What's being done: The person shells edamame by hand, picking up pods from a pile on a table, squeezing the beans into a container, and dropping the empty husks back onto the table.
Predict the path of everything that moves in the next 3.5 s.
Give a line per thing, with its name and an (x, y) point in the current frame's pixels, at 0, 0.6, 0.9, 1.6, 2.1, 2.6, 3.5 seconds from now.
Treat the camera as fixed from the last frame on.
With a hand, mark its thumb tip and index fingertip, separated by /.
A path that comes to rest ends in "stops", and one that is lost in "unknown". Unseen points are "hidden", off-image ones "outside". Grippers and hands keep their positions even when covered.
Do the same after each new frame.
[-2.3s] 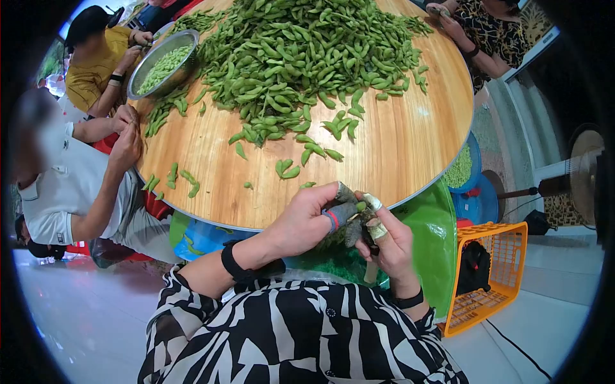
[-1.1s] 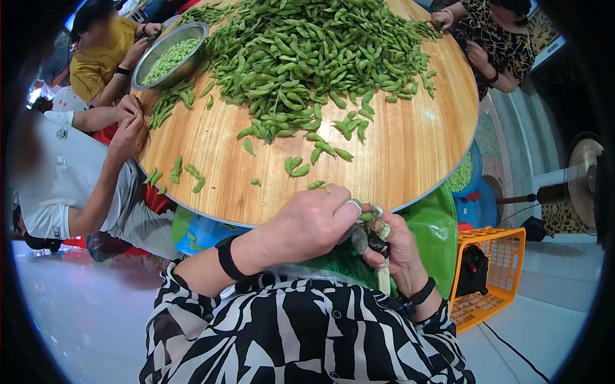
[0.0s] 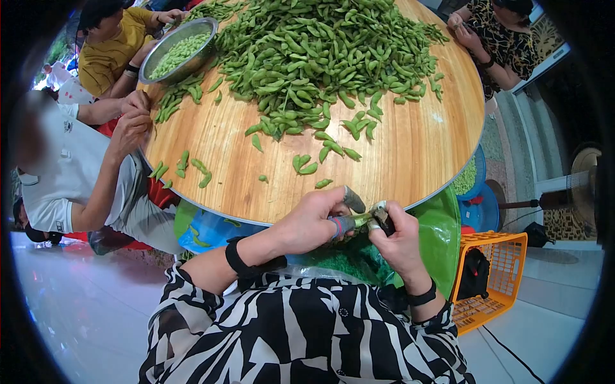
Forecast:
small shelling knife with a pale handle: (384, 225) (379, 227) (369, 248) (380, 253) (377, 252) (380, 254) (380, 238)
curved green edamame pod: (308, 170) (308, 170) (308, 170) (336, 184) (359, 196) (362, 199) hidden
left hand: (344, 225)/(353, 217) (348, 225)/(350, 211) (223, 261)/(226, 251) (308, 192)/(321, 183) (357, 206)/(355, 183) (356, 206)/(354, 180) (284, 238)/(288, 225)
right hand: (373, 226)/(376, 216) (363, 234)/(364, 225) (358, 252)/(363, 240) (372, 219)/(356, 212) (374, 214)/(359, 189) (375, 216)/(360, 191) (367, 239)/(362, 224)

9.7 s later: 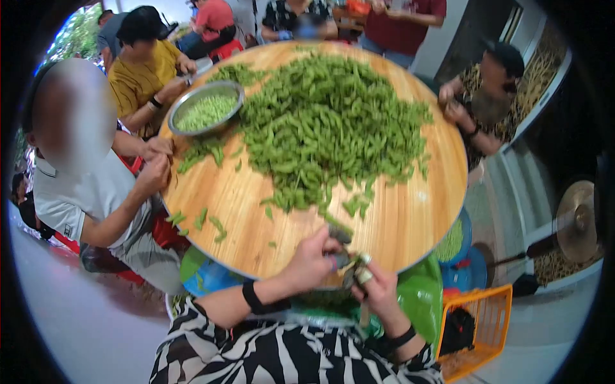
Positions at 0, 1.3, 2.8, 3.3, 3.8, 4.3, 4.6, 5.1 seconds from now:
small shelling knife with a pale handle: (364, 302) (371, 308) (368, 309) (372, 290) (367, 298) (368, 296) (374, 298) (368, 295)
green edamame pod: hidden (313, 249) (350, 277) (359, 284) hidden hidden hidden hidden
plump green edamame pod: (269, 212) (269, 212) (269, 212) (269, 212) (269, 212) (269, 212) (270, 211) (302, 230)
left hand: (342, 258)/(343, 241) (302, 251)/(306, 242) (346, 272)/(347, 253) (355, 278)/(358, 265) (274, 265)/(280, 257) (248, 220)/(251, 210) (265, 213)/(262, 205) (256, 221)/(257, 215)
right hand: (360, 272)/(350, 257) (366, 290)/(357, 279) (360, 283)/(350, 267) (360, 292)/(360, 274) (357, 300)/(352, 290) (360, 298)/(354, 287) (365, 301)/(361, 289) (358, 297)/(354, 287)

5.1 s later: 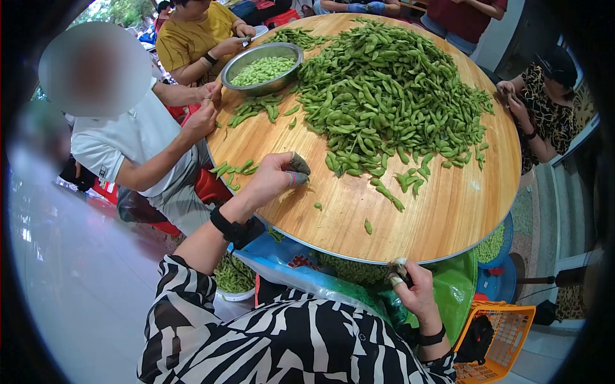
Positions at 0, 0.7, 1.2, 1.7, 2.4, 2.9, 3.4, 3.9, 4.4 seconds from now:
small shelling knife with a pale handle: (406, 278) (404, 294) (400, 294) (402, 294) (406, 293) (407, 300) (409, 296) (420, 264) (410, 270)
plump green edamame pod: (352, 195) (405, 236) (400, 242) (398, 247) (400, 251) (406, 245) (405, 245) (402, 242) (391, 257)
left hand: (305, 179)/(306, 173) (398, 241)/(402, 228) (394, 245)/(398, 228) (394, 245)/(396, 229) (392, 248)/(393, 230) (389, 248)/(400, 239) (399, 244)/(406, 237) (394, 243)/(399, 242) (378, 262)/(387, 256)
right hand: (396, 279)/(394, 266) (409, 261)/(402, 239) (408, 258)/(400, 236) (408, 258)/(398, 237) (405, 259)/(396, 241) (415, 255)/(398, 238) (415, 253)/(402, 234) (409, 256)/(415, 240) (400, 270)/(406, 262)

